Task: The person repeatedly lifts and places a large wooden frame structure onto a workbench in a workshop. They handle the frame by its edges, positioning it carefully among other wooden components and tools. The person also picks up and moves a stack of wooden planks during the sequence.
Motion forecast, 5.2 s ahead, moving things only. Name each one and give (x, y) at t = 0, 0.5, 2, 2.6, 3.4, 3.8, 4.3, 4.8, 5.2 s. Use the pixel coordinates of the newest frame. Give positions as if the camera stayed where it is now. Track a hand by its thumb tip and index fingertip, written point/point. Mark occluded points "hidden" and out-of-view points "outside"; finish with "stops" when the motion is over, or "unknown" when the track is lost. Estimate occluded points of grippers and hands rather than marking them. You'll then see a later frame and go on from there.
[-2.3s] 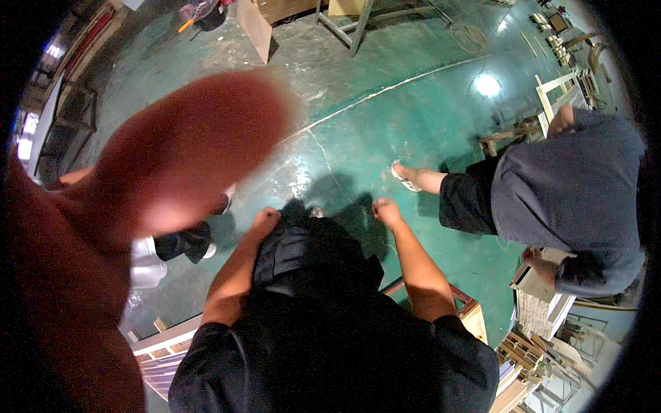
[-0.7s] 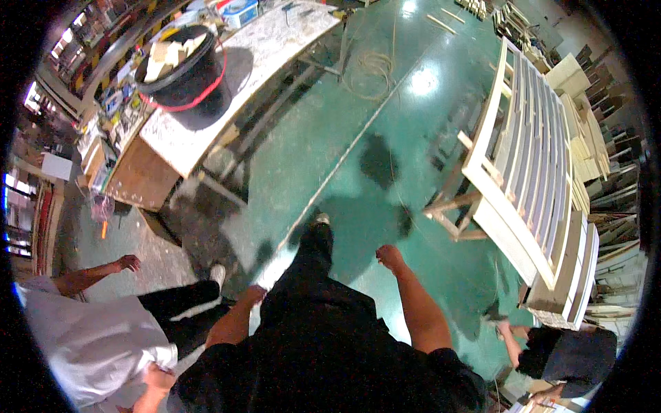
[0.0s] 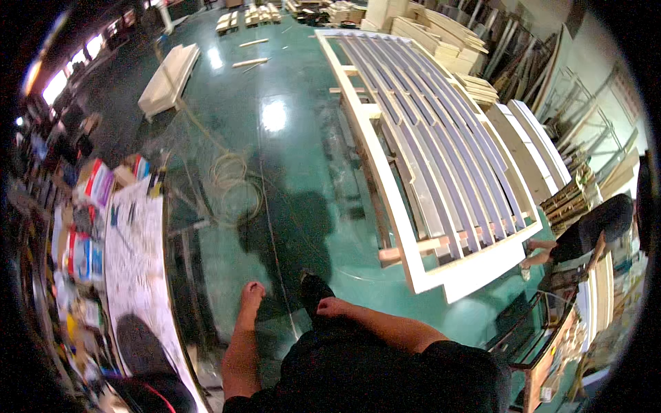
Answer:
left hand: (260, 285)/(262, 287) (217, 264)/(225, 264) (211, 125)/(213, 127) (179, 110)/(179, 114) (138, 122)/(138, 123) (142, 107)/(143, 108) (143, 103)/(145, 106) (146, 103)/(148, 103) (148, 102)/(149, 103)
right hand: (315, 313)/(316, 311) (278, 197)/(277, 198) (244, 81)/(244, 82) (234, 99)/(235, 98) (184, 92)/(185, 93) (184, 102)/(186, 102) (147, 99)/(152, 100) stops

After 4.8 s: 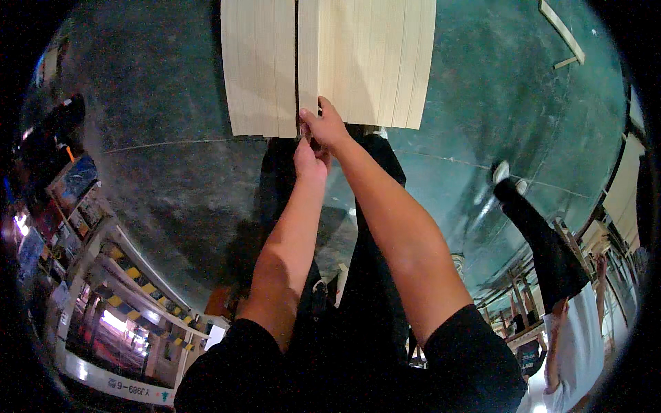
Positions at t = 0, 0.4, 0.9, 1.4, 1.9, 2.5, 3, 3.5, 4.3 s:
long pale plywood plank: (308, 52) (318, 54) (358, 50) (362, 47) (377, 40) (357, 80) (318, 108) (334, 12) (337, 137)
left hand: (303, 123)/(313, 121) (321, 131)/(319, 125) (347, 133)/(344, 126) (341, 138)/(349, 134) (306, 183)/(314, 177) (305, 175)/(310, 167) (333, 107)/(330, 100) (337, 119)/(330, 111) outside/(267, 13)
right hand: (302, 111)/(319, 100) (316, 114)/(329, 106) (341, 119)/(362, 108) (340, 117)/(368, 107) (355, 116)/(384, 110) (341, 158)/(364, 150) (323, 203)/(340, 198) (316, 208)/(344, 187) (320, 390)/(336, 365)

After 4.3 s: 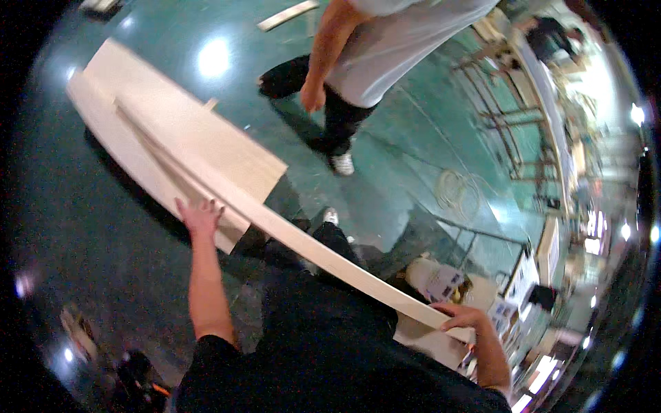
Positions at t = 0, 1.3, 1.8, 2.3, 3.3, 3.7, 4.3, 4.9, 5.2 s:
long pale plywood plank: (229, 196) outside outside (524, 45) (550, 100) (552, 126) (552, 136) (560, 156) (559, 162)
long pale plywood plank: (222, 201) outside outside (509, 40) (547, 97) (549, 121) (550, 132) (554, 152) (552, 159)
left hand: (179, 203)/(196, 200) outside outside (521, 16)/(509, 13) (554, 91)/(547, 85) (555, 120)/(549, 116) (556, 133)/(549, 129) (553, 129)/(545, 127) (552, 129)/(545, 128)
right hand: (439, 331)/(430, 307) (412, 206)/(406, 172) (472, 158)/(470, 136) (521, 127)/(519, 119) (561, 164)/(562, 154) (564, 177)/(564, 168) stops

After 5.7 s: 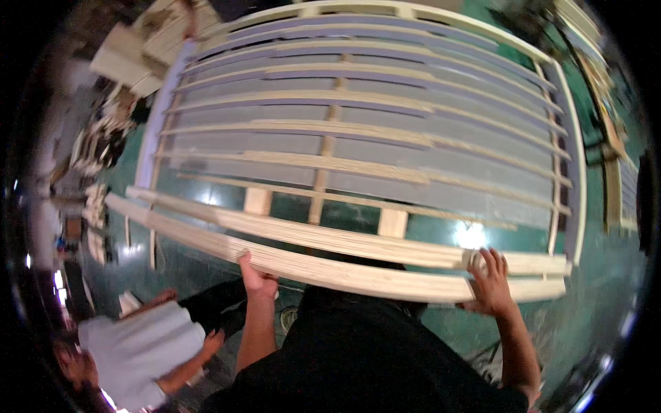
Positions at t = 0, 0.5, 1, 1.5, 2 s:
long pale plywood plank: (315, 272) (283, 123) (290, 66) (323, 35) (342, 41)
left hand: (242, 250)/(255, 241) (229, 112)/(243, 110) (266, 62)/(279, 64) (318, 214)/(314, 199) (316, 236)/(309, 225)
right hand: (463, 302)/(477, 273) (476, 210)/(498, 189) (466, 144)/(486, 131) (469, 75)/(476, 64) (458, 71)/(460, 56)

